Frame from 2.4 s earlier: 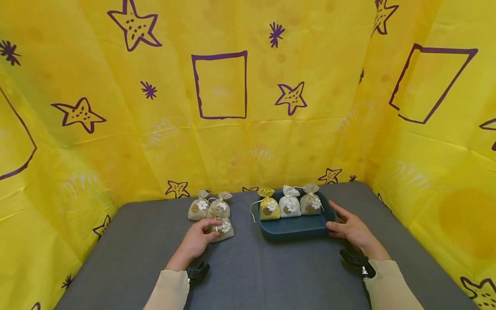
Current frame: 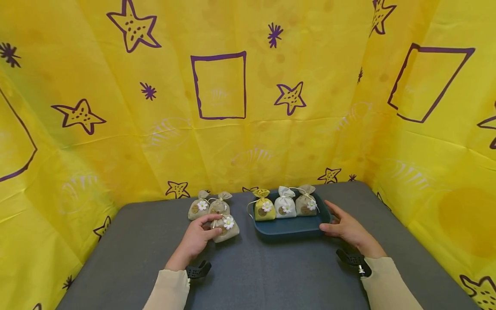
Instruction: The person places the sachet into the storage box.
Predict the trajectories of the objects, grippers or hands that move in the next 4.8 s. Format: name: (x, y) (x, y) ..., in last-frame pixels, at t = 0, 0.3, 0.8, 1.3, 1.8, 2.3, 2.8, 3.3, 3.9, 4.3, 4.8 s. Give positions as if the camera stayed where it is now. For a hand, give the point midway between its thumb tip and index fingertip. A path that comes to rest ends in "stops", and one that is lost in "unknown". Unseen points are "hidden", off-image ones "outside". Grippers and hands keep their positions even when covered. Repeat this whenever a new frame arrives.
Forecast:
beige burlap sachet with white flower: (226, 227) (228, 224) (249, 213) (279, 208) (298, 213) (306, 215) stops
left hand: (219, 226) (220, 222) (244, 211) (275, 207) (296, 211) (305, 217) (308, 218) (307, 215) (278, 220) (241, 215) (217, 207)

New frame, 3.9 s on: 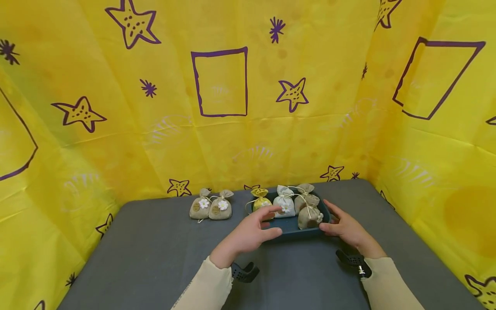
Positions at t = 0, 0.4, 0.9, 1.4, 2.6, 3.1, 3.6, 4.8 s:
beige burlap sachet with white flower: (221, 208) (221, 208) (221, 207) (222, 208) (233, 214) (234, 216) (235, 218) (226, 213)
left hand: (279, 219) (242, 214) (218, 206) (217, 204) (229, 214) (230, 217) (231, 220) (221, 211)

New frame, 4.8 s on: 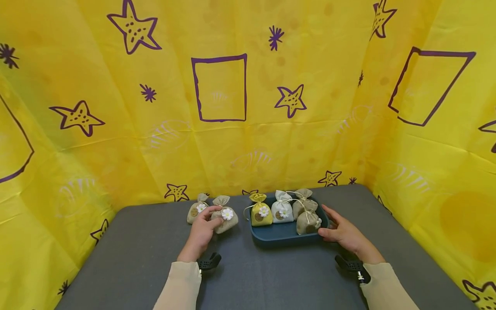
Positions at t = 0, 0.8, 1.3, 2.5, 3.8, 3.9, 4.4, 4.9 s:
beige burlap sachet with white flower: (225, 218) (272, 216) (287, 221) (284, 225) stops
beige burlap sachet with white flower: (197, 210) (197, 210) (197, 210) (197, 210) (201, 211) (201, 212) (200, 212) (207, 215)
left hand: (219, 215) (267, 216) (284, 224) (262, 210) (199, 215) (194, 213) (190, 212) (199, 216)

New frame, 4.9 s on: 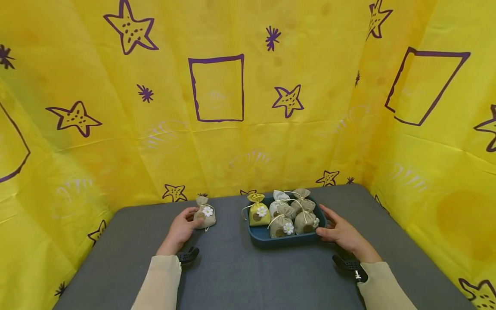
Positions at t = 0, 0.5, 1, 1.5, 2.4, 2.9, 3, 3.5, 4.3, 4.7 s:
beige burlap sachet with white flower: (205, 215) (213, 221) (214, 223) (216, 226) (236, 205) (263, 212) (263, 215) (264, 222) stops
left hand: (197, 216) (205, 221) (210, 224) (212, 228) (231, 206) (259, 212) (260, 215) (261, 223) (259, 227) (263, 229)

